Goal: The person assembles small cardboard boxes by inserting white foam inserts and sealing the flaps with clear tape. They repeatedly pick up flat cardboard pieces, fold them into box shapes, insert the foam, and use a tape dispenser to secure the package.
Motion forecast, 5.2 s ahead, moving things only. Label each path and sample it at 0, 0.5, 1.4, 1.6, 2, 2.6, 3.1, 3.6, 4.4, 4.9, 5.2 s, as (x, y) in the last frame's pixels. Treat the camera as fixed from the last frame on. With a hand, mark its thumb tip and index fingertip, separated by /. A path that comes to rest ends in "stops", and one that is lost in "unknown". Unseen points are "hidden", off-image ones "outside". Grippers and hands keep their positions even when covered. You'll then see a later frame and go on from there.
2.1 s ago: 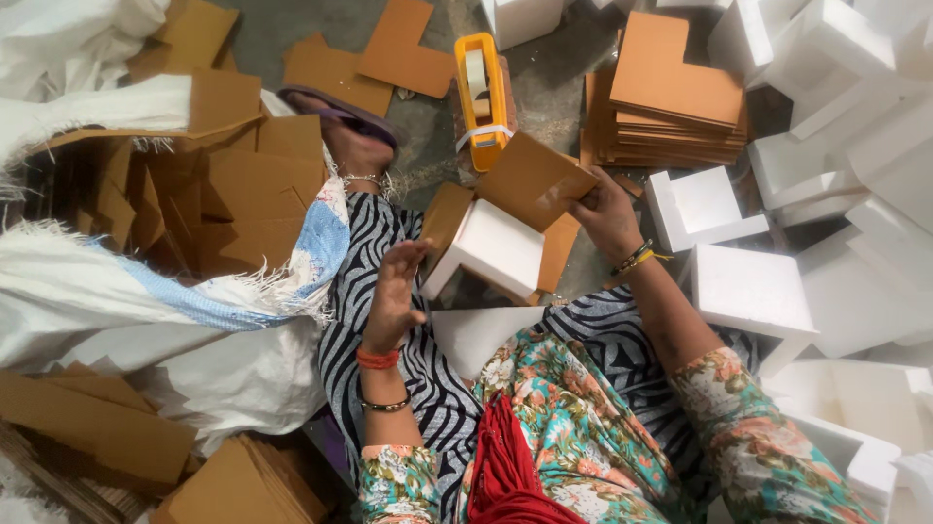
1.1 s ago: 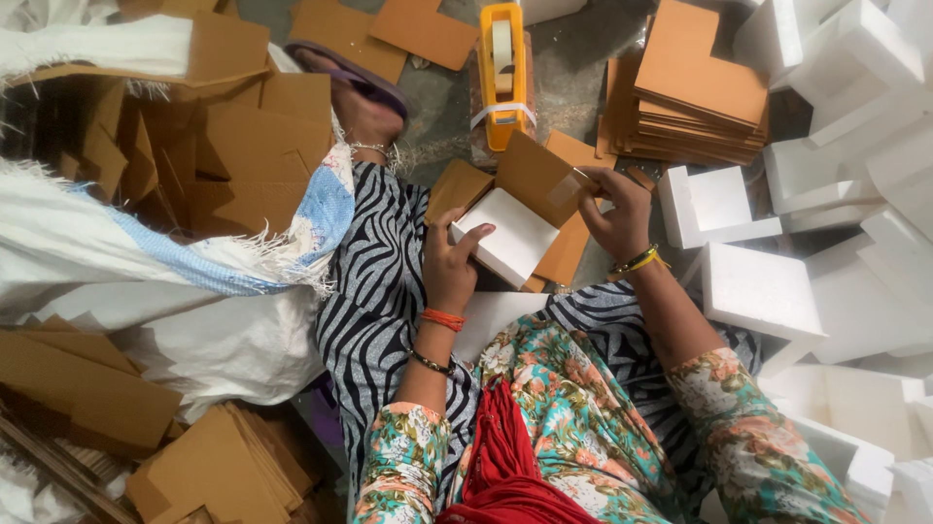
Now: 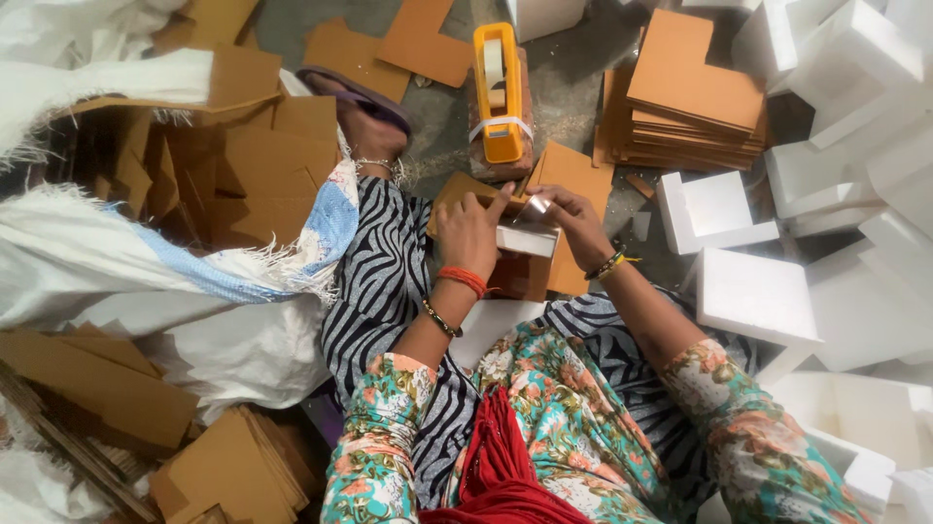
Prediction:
white foam corner piece: (522, 242) (523, 220) (523, 211) (521, 210) (532, 210) (542, 221) (543, 223) (457, 259) (456, 229) (460, 219) (469, 205)
folded brown cardboard piece: (518, 218) (520, 250) (519, 245) (515, 244) (526, 246) (536, 255) (535, 258) (504, 268) (502, 240) (502, 233) (508, 225)
left hand: (489, 230)/(504, 184) (499, 221)/(509, 210) (502, 213)/(510, 204) (502, 217)/(510, 201) (503, 212)/(516, 197) (513, 225)/(528, 210) (507, 228)/(516, 210) (460, 246)/(467, 218) (468, 215)/(464, 204) (471, 210)/(469, 198) (478, 197)/(476, 185)
right hand: (541, 208)/(531, 205) (545, 221)/(540, 194) (520, 205)/(517, 242) (527, 223)/(526, 242) (547, 244)/(550, 265) (550, 246)/(564, 219) (551, 248)/(556, 215) (526, 260)/(516, 226) (499, 75)/(502, 86) (484, 98)/(490, 93) (484, 169)/(483, 161)

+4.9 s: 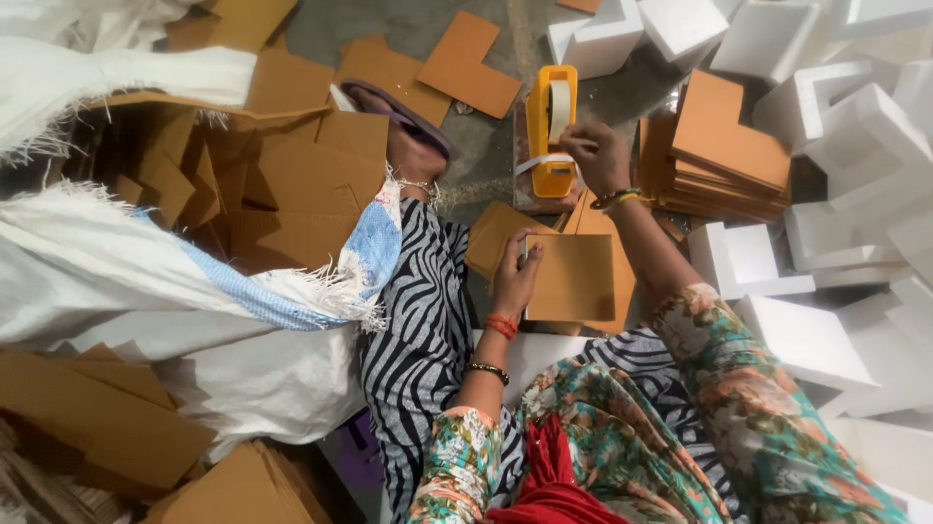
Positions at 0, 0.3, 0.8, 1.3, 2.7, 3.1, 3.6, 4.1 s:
white foam corner piece: (525, 259) (531, 245) (539, 238) (543, 239) hidden hidden hidden hidden
folded brown cardboard piece: (569, 277) (572, 268) (582, 260) (582, 264) hidden hidden hidden hidden
L-shaped brown cardboard sheet: (605, 247) (605, 247) (605, 247) (605, 247) (568, 269) (568, 264) (552, 263) (531, 247)
white foam corner piece: (805, 346) (805, 346) (805, 346) (805, 346) (790, 337) (778, 328) (774, 239) (564, 290)
white foam corner piece: (744, 262) (744, 262) (744, 262) (744, 262) (744, 262) (744, 262) (744, 262) (693, 279)
left hand: (539, 251)/(534, 239) (545, 238)/(539, 225) (563, 237)/(547, 217) (574, 247)/(561, 211) (524, 289)/(496, 256) (486, 257)/(487, 250) (470, 253)/(470, 246) (475, 250)/(470, 240)
right hand: (562, 143)/(566, 138) (568, 214)/(568, 207) (580, 224)/(588, 219) (579, 193)/(573, 204) (780, 341)/(793, 276) (800, 395)/(784, 311) (836, 270)/(819, 246) (594, 272)/(569, 246)

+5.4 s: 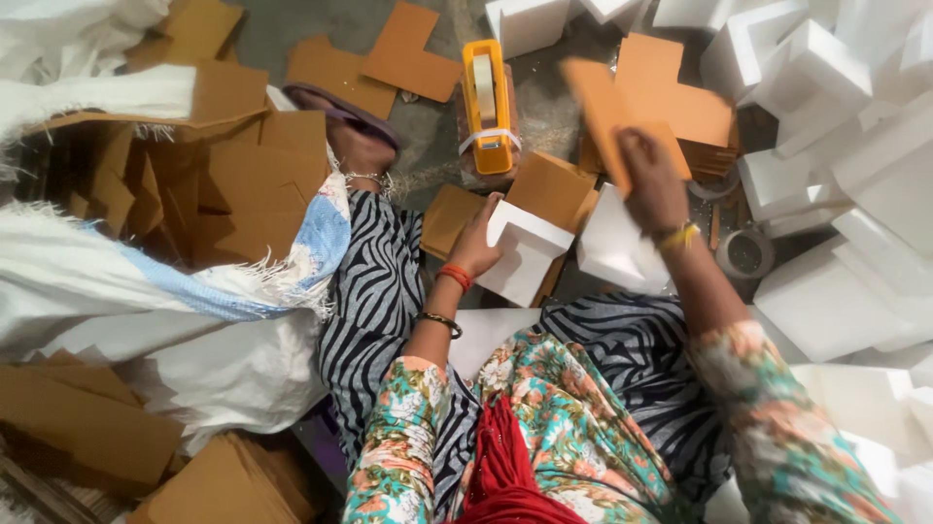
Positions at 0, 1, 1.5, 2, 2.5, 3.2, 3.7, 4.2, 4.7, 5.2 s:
L-shaped brown cardboard sheet: (536, 196) (536, 196) (536, 196) (493, 235) (488, 216) (488, 204) hidden hidden hidden (494, 235)
white foam corner piece: (522, 250) (529, 233) (526, 235) (484, 251) (488, 228) (491, 215) (494, 216) (491, 219) (490, 220) (488, 248)
L-shaped brown cardboard sheet: (620, 124) (521, 268) (523, 272) (490, 284) (492, 260) (491, 245) (492, 252) (496, 249) (497, 258) (495, 279)
left hand: (500, 239)/(495, 191) (526, 233)/(506, 198) (493, 244)/(501, 198) (455, 268)/(447, 211) (493, 242)/(476, 213) (494, 216)/(475, 203) (494, 216)/(476, 206) (494, 219)/(479, 204) (465, 237)/(478, 209) (452, 260)/(475, 233)
right hand: (620, 187)/(613, 145) (522, 333)/(509, 276) (577, 251)/(570, 244) (513, 260)/(519, 246) (511, 253)/(515, 223) (501, 248)/(513, 211) (498, 294)/(498, 263) (495, 292)/(485, 266) (517, 254)/(527, 245) (521, 270)/(510, 227)

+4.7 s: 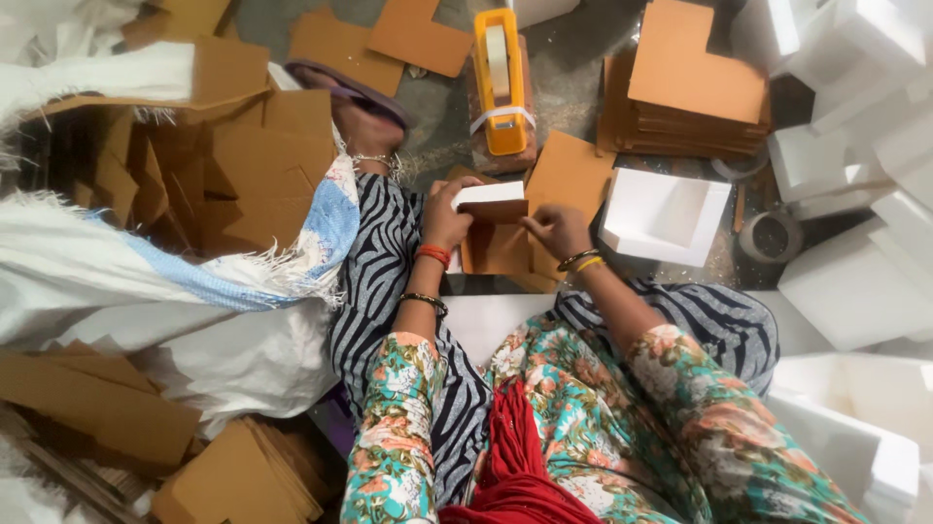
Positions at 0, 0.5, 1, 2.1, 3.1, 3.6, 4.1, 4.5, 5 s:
L-shaped brown cardboard sheet: hidden (492, 212) (489, 208) (491, 185) hidden hidden hidden (506, 215) hidden
white foam corner piece: (488, 196) (486, 226) (486, 220) (485, 199) (483, 182) (489, 187) (491, 194) (506, 247) (466, 202)
L-shaped brown cardboard sheet: (496, 236) (489, 258) (485, 254) (488, 243) (488, 223) (490, 232) (490, 235) (505, 274) (486, 235)
left hand: (463, 214)/(476, 186) (449, 238)/(472, 210) (450, 229)/(474, 203) (489, 217)/(476, 187) (483, 194)/(474, 170) (488, 201)/(480, 173) (464, 212)/(483, 182) (474, 248)/(491, 232) (445, 203)/(436, 181)
right hand: (516, 232)/(528, 223) (520, 248)/(509, 204) (507, 231)/(508, 206) (506, 206)/(502, 186) (506, 86)/(513, 99) (519, 206)/(537, 207) (511, 169)/(518, 167) (538, 205)/(532, 195) (494, 206)/(488, 171)

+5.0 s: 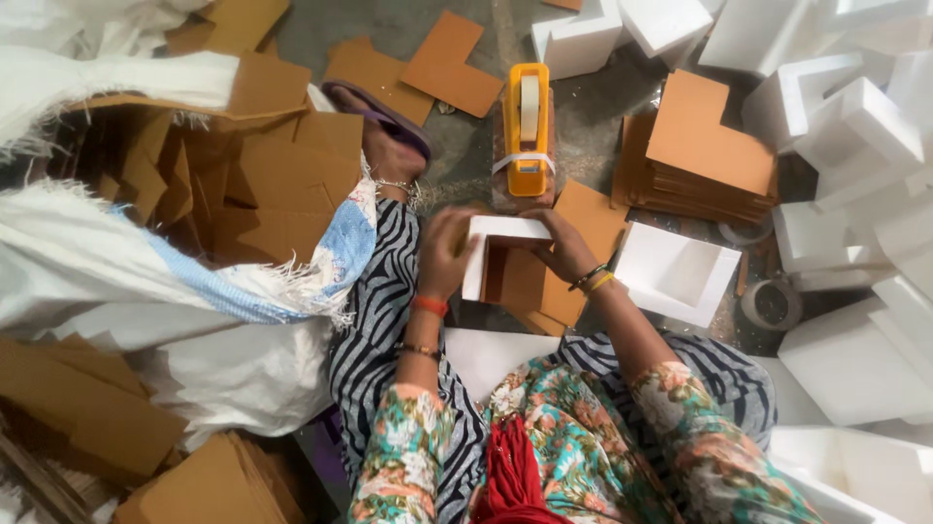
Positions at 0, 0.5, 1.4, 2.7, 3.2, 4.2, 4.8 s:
white foam corner piece: (499, 237) (529, 226) (542, 225) (533, 255) (537, 255) (540, 252) (530, 257)
L-shaped brown cardboard sheet: (516, 271) (522, 268) (523, 272) (530, 294) stops
roll of clear tape: (529, 106) (529, 106) (513, 210) (480, 239) (480, 239) (480, 239) (477, 216)
left hand: (479, 236)/(471, 214) (522, 232)/(526, 209) (517, 226)/(508, 213) (524, 266)/(530, 242) (525, 268)/(531, 241) (523, 266)/(529, 238) (534, 265)/(528, 242)
right hand: (526, 243)/(524, 210) (535, 149)/(544, 160) (545, 241)/(538, 245) (547, 237)/(549, 237) (547, 259)/(557, 246) (545, 270)/(565, 231) (482, 230)/(470, 212)

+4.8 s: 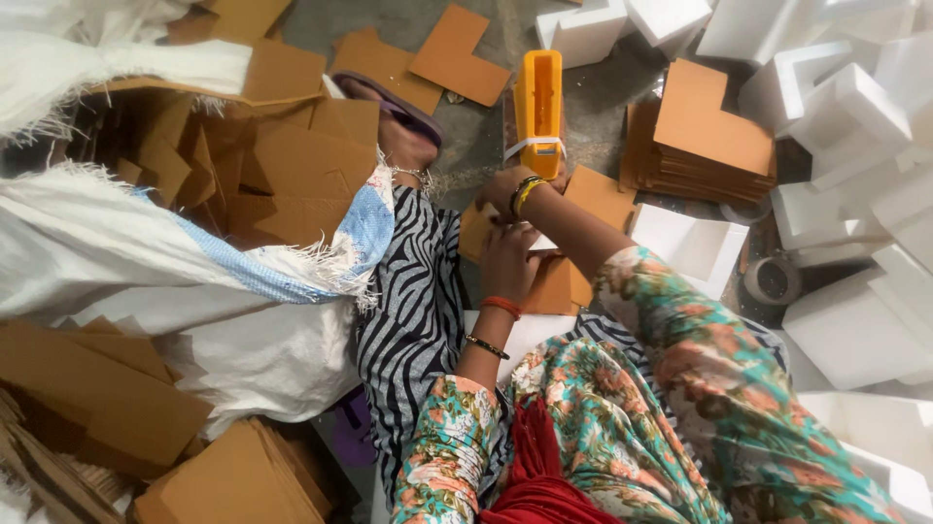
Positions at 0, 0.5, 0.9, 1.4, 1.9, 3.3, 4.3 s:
white foam corner piece: (542, 243) (552, 225) (556, 224) (554, 228) (555, 249) stops
L-shaped brown cardboard sheet: (548, 282) (553, 267) (554, 264) (562, 267) (558, 289) stops
roll of clear tape: (496, 201) (561, 65) (539, 71) (761, 163) (723, 191) (709, 222) (690, 221)
left hand: (546, 251)/(540, 229) (547, 238)/(544, 214) (548, 237)/(544, 212) (534, 240)/(547, 214) (523, 257)/(554, 235) (526, 256)/(555, 231) (536, 253)/(556, 231)
right hand: (492, 220)/(478, 204) (589, 62)/(607, 22) (562, 50)/(561, 36) (801, 170)/(831, 140) (692, 200)/(717, 147) (645, 215)/(652, 176) (645, 215)/(655, 177)

